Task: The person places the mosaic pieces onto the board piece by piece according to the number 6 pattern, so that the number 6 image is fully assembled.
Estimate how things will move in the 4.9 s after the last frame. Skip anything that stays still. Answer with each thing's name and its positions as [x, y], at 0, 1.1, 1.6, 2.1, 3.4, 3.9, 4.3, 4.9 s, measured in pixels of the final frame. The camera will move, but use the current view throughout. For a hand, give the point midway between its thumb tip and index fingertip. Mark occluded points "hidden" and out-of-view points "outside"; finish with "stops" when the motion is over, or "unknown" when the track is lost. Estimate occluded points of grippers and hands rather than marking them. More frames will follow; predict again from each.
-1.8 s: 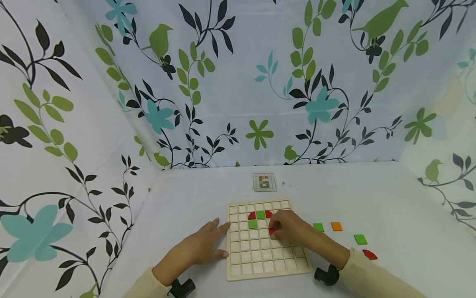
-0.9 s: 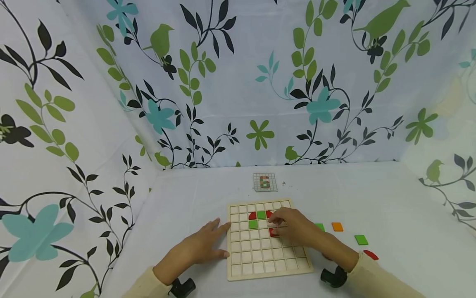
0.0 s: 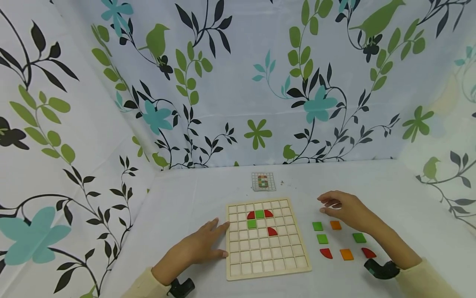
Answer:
orange square tile: [335, 225] [335, 225] [336, 226] [336, 225] [299, 214] [283, 220] [270, 228] [265, 230]
right hand: [315, 206] [330, 227] [330, 227] [331, 226] [296, 215] [278, 220] [266, 227] [260, 233]

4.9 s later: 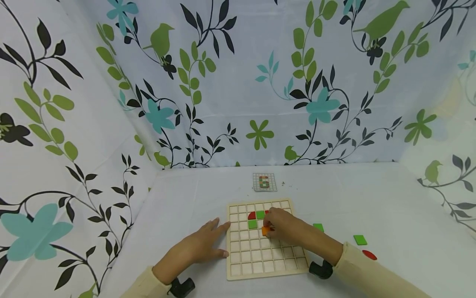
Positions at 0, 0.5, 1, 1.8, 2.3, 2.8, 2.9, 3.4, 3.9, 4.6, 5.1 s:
right hand: [261, 233] [260, 234] [257, 235] [261, 228] [274, 220] [303, 220] [308, 221] [317, 227] [315, 226] [315, 227] [310, 224]

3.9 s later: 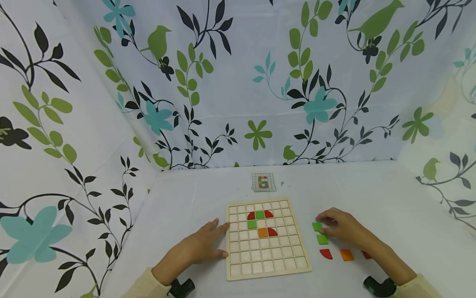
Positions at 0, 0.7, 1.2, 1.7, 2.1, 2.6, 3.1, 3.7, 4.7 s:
green square tile: [317, 227] [317, 226] [312, 222] [294, 220] [276, 225] [260, 231] [256, 234] [253, 234] [252, 234]
right hand: [314, 225] [314, 226] [309, 223] [290, 222] [271, 226] [255, 231] [254, 236] [252, 237] [248, 238]

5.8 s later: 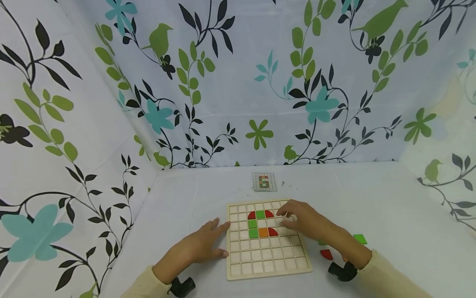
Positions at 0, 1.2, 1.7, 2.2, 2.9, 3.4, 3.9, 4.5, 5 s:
green square tile: [360, 238] [360, 238] [360, 240] [359, 238] [356, 235] [334, 228] [300, 230] [282, 241] [277, 242]
right hand: [275, 220] [354, 234] [354, 240] [354, 239] [350, 236] [329, 229] [296, 231] [277, 242] [272, 242]

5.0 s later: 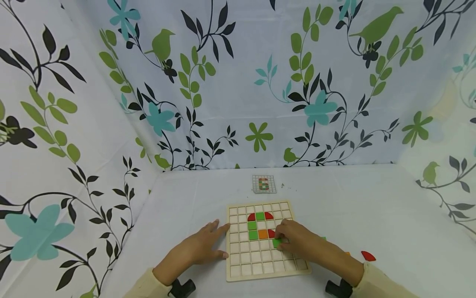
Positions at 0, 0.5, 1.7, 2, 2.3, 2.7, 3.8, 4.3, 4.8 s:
red quarter-circle tile: [368, 256] [368, 256] [368, 256] [368, 256] [368, 256] [368, 256] [368, 253] [367, 252] [362, 248]
right hand: [272, 244] [269, 245] [297, 236] [321, 230] [339, 233] [354, 245] [360, 254] [361, 254] [356, 250]

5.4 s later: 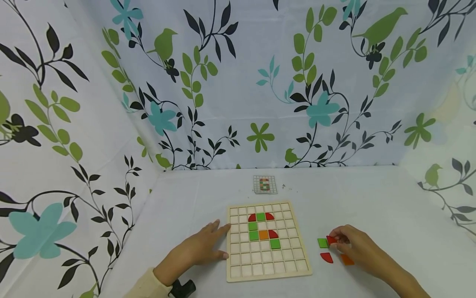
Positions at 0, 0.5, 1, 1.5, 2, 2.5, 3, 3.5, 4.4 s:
red quarter-circle tile: [332, 241] [298, 243] [283, 254] [282, 255] [278, 255] stops
right hand: [325, 241] [292, 244] [276, 255] [275, 258] [273, 259] [270, 259] [277, 253] [312, 239] [339, 258]

